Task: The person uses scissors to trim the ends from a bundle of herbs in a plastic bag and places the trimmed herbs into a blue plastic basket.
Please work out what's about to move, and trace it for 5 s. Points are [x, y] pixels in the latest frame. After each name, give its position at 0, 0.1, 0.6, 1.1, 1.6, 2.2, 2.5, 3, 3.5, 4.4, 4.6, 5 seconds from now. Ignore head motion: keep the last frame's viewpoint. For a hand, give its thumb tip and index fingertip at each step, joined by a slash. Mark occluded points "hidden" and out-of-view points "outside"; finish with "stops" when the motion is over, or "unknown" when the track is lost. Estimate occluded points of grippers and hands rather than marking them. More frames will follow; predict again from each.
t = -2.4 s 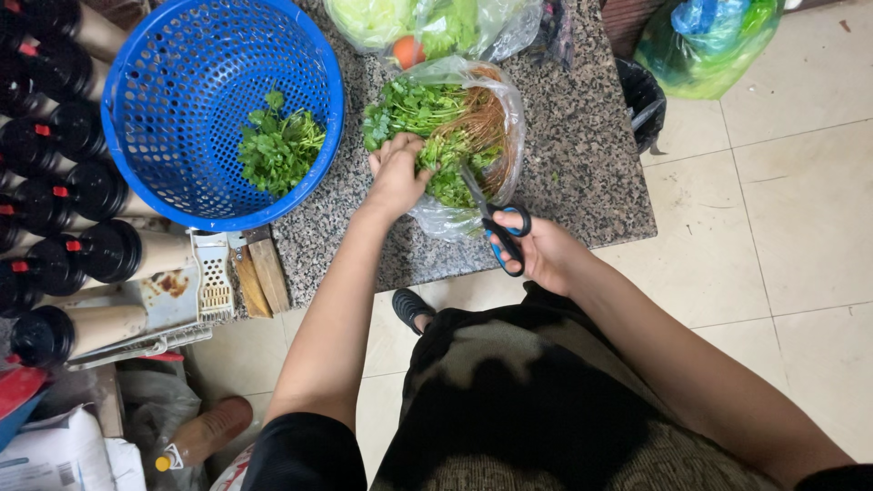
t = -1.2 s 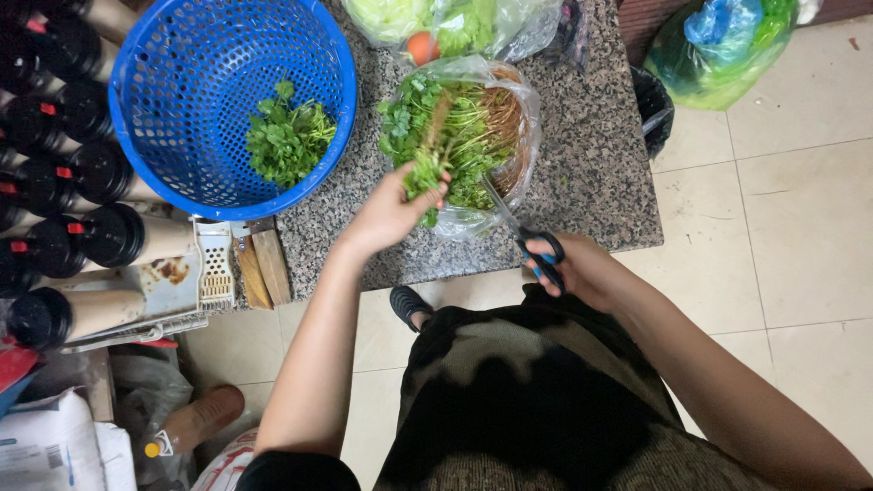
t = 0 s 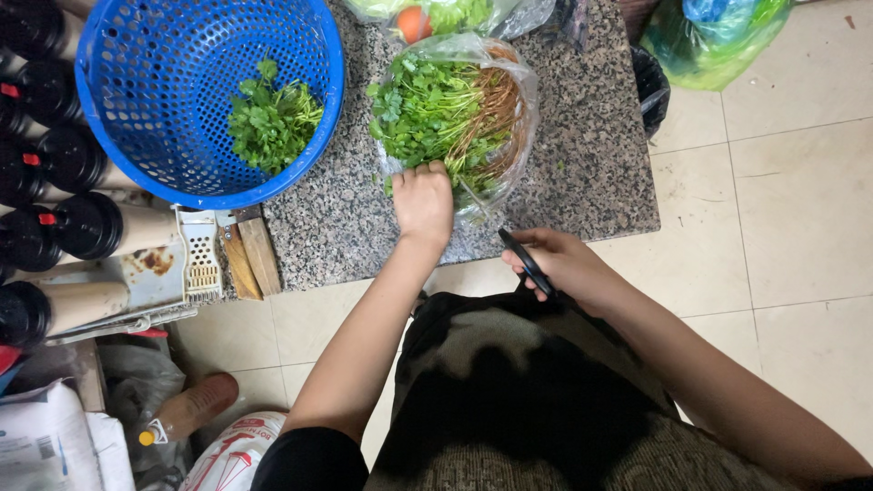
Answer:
black and blue scissors: [506, 237] [508, 233] [530, 219] [511, 225] [517, 227] [518, 228] [522, 220] [514, 230] [505, 224] [502, 226] [511, 223] [503, 232]
small bunch of green herbs: [443, 177] [452, 177] [453, 182] [451, 188] [448, 186] [445, 194] [445, 191] [454, 185] [463, 184] [462, 185] [458, 184] [448, 185]
left hand: [431, 184]/[431, 177] [432, 185]/[433, 179] [467, 189]/[440, 188] [477, 199]/[452, 192] [473, 193]/[446, 192] [458, 184]/[447, 187] [454, 190]/[453, 188] [456, 200]/[453, 178] [443, 198]/[451, 182] [440, 197]/[444, 185] [432, 199]/[439, 177] [443, 194]/[437, 176]
right hand: [506, 254]/[510, 244] [508, 250]/[511, 241] [534, 243]/[530, 226] [510, 255]/[510, 230] [521, 253]/[521, 231] [523, 257]/[520, 231] [527, 243]/[526, 228] [515, 258]/[516, 234] [504, 249]/[511, 230] [500, 247]/[503, 235] [514, 241]/[514, 236] [505, 252]/[508, 238]

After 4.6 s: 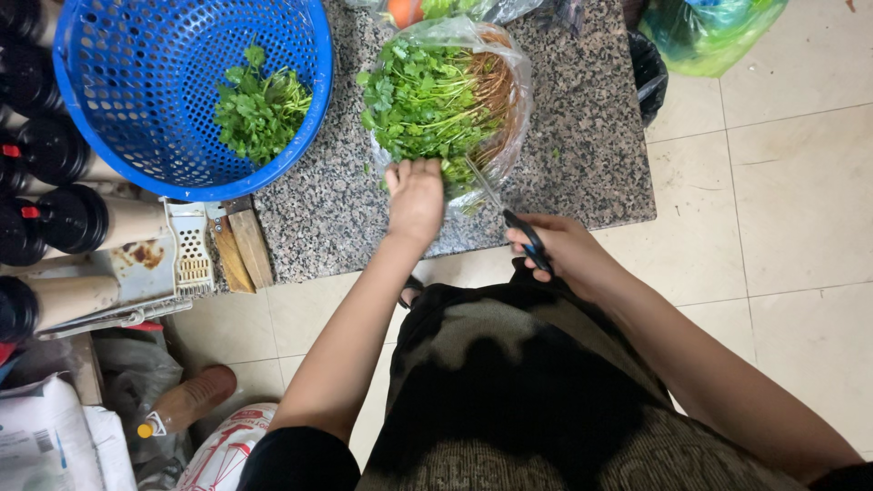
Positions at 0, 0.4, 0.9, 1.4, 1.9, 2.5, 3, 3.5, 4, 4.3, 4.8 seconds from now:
small bunch of green herbs: [453, 175] [443, 176] [445, 176] [442, 177] [440, 177] [444, 178] [435, 183] [361, 169] [274, 98] hidden hidden
left hand: [427, 191]/[434, 168] [438, 185]/[431, 167] [440, 185]/[437, 166] [442, 190]/[422, 138] [441, 186]/[409, 130] [442, 191]/[412, 134] [442, 193]/[405, 144] [348, 150]/[346, 118] [290, 108]/[236, 56] [421, 144]/[423, 132] [433, 129]/[429, 109]
right hand: [511, 232]/[510, 227] [502, 243]/[504, 229] [494, 246]/[501, 224] [505, 258]/[502, 222] [503, 254]/[500, 218] [506, 247]/[501, 223] [508, 242]/[508, 221] [497, 238]/[498, 213] [505, 233]/[510, 203] [508, 229]/[515, 206] [510, 221]/[502, 220]

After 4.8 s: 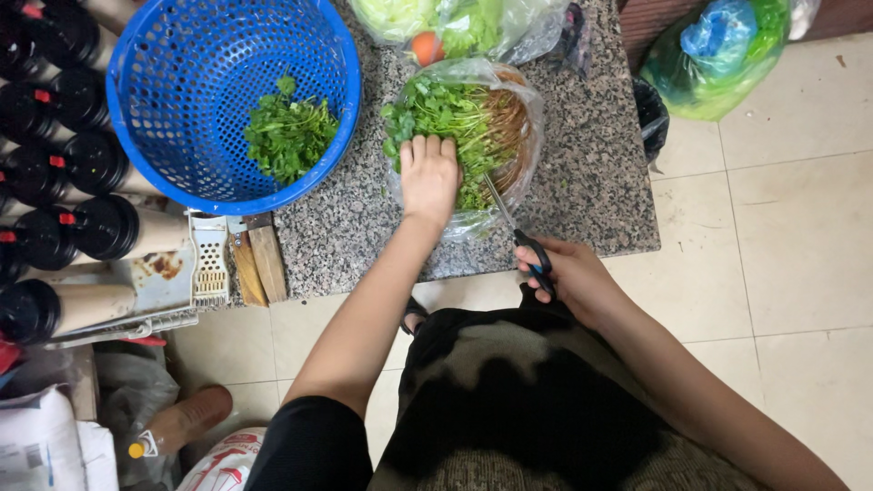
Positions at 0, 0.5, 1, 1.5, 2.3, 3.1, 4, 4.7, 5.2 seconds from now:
black and blue scissors: [518, 235] [516, 230] [499, 215] [514, 186] [533, 197] [525, 245] [513, 240] [506, 231] [508, 244]
small bunch of green herbs: hidden [450, 148] [452, 149] [433, 126] [392, 140] [461, 211] [464, 214] [458, 203] [462, 213]
left hand: [449, 159]/[446, 140] [451, 159]/[443, 139] [450, 167]/[447, 137] [432, 140]/[419, 118] [390, 139]/[402, 118] [465, 220]/[451, 181] [478, 219]/[457, 190] [465, 206]/[455, 189] [465, 217]/[460, 207]
right hand: [522, 250]/[514, 248] [520, 246]/[512, 241] [500, 237]/[499, 222] [519, 222]/[523, 183] [538, 226]/[540, 192] [527, 272]/[525, 244] [515, 260]/[517, 246] [509, 244]/[506, 237] [508, 261]/[510, 252]

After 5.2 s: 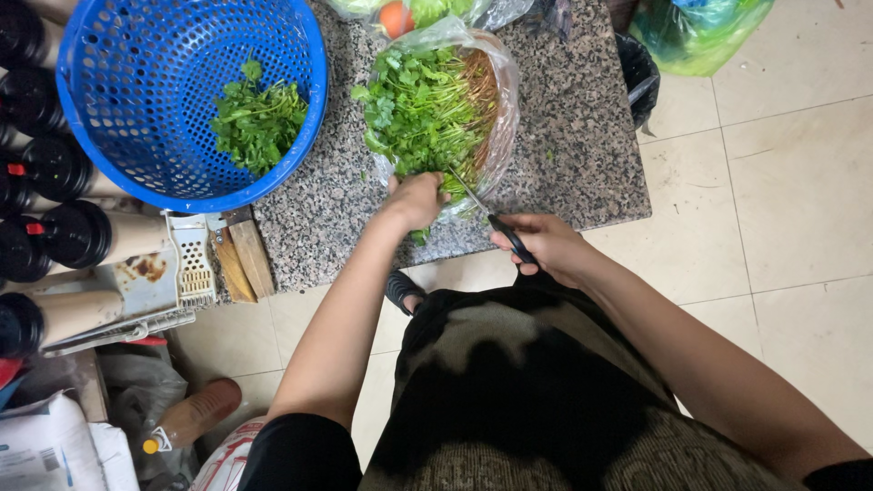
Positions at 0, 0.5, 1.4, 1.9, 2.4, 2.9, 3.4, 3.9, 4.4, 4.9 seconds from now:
small bunch of green herbs: [445, 191] [436, 194] [427, 190] [427, 191] [431, 196] [433, 205] [428, 213] stops
left hand: [448, 196]/[443, 186] [445, 199]/[436, 176] [437, 200]/[414, 133] [437, 200]/[412, 131] [444, 205]/[417, 136] [448, 212]/[422, 148] [446, 214]/[427, 157] [443, 218]/[426, 165] [445, 216]/[432, 161] [445, 213]/[428, 156]
right hand: [492, 237]/[496, 228] [507, 246]/[510, 232] [509, 260]/[501, 219] [522, 262]/[513, 211] [521, 259]/[514, 211] [519, 260]/[510, 212] [521, 261]/[509, 213] [514, 265]/[506, 220] [508, 260]/[503, 227] [507, 254]/[502, 228]

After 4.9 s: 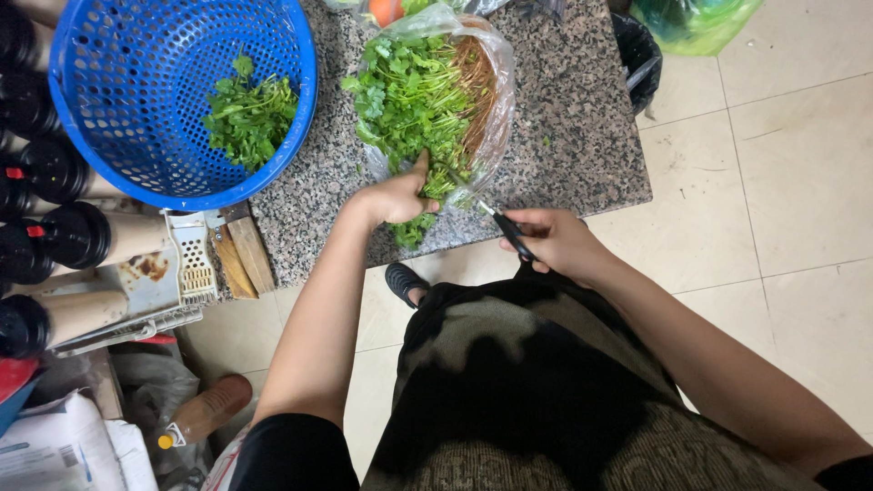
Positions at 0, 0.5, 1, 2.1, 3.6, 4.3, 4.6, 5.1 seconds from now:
black and blue scissors: [498, 218] [508, 195] [500, 184] [505, 181] [522, 188] stops
small bunch of green herbs: [421, 209] [407, 207] [379, 203] [227, 115] hidden hidden hidden hidden
left hand: [440, 205]/[422, 148] [422, 212]/[412, 175] [368, 188]/[379, 162] [348, 140]/[348, 110] [437, 137]/[450, 123] [446, 125]/[456, 120] [459, 134]/[460, 115] [463, 133]/[473, 126]
right hand: [503, 245]/[498, 219] [520, 214]/[511, 201] [509, 203]/[505, 185] [515, 194]/[509, 195] [543, 176]/[525, 200] stops

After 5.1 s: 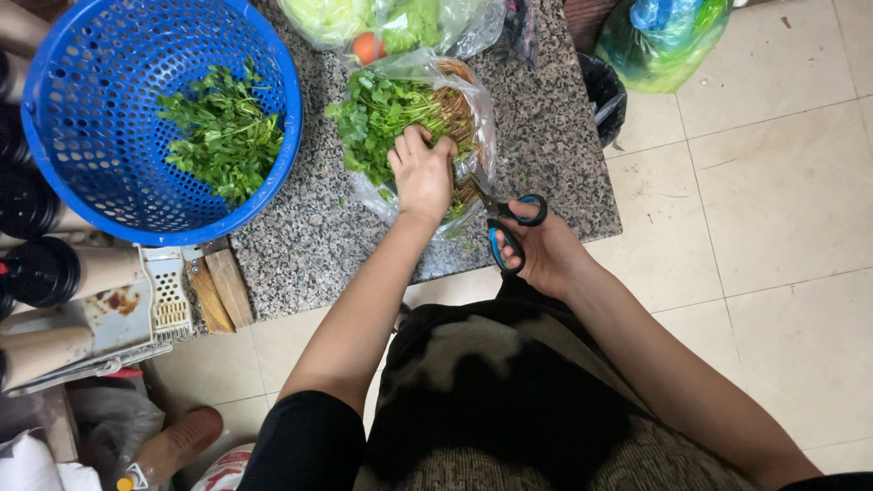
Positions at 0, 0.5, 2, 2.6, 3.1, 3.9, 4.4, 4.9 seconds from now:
black and blue scissors: [495, 210] [499, 214] [497, 214] [477, 225] [467, 229] [469, 226] stops
small bunch of green herbs: [436, 143] [429, 139] [421, 151] [406, 176] [412, 184] stops
left hand: [442, 160]/[451, 153] [436, 167]/[444, 149] [428, 164]/[422, 165] [413, 183]/[399, 170] [417, 189]/[408, 179] [423, 192]/[406, 181] [420, 196]/[407, 181] [404, 200]/[408, 187]
right hand: [513, 202]/[499, 226] [515, 204]/[504, 228] [514, 206]/[504, 230] [479, 255]/[481, 225] [470, 259]/[469, 233] [473, 260]/[474, 227] [475, 259]/[477, 236] [479, 248]/[484, 232]

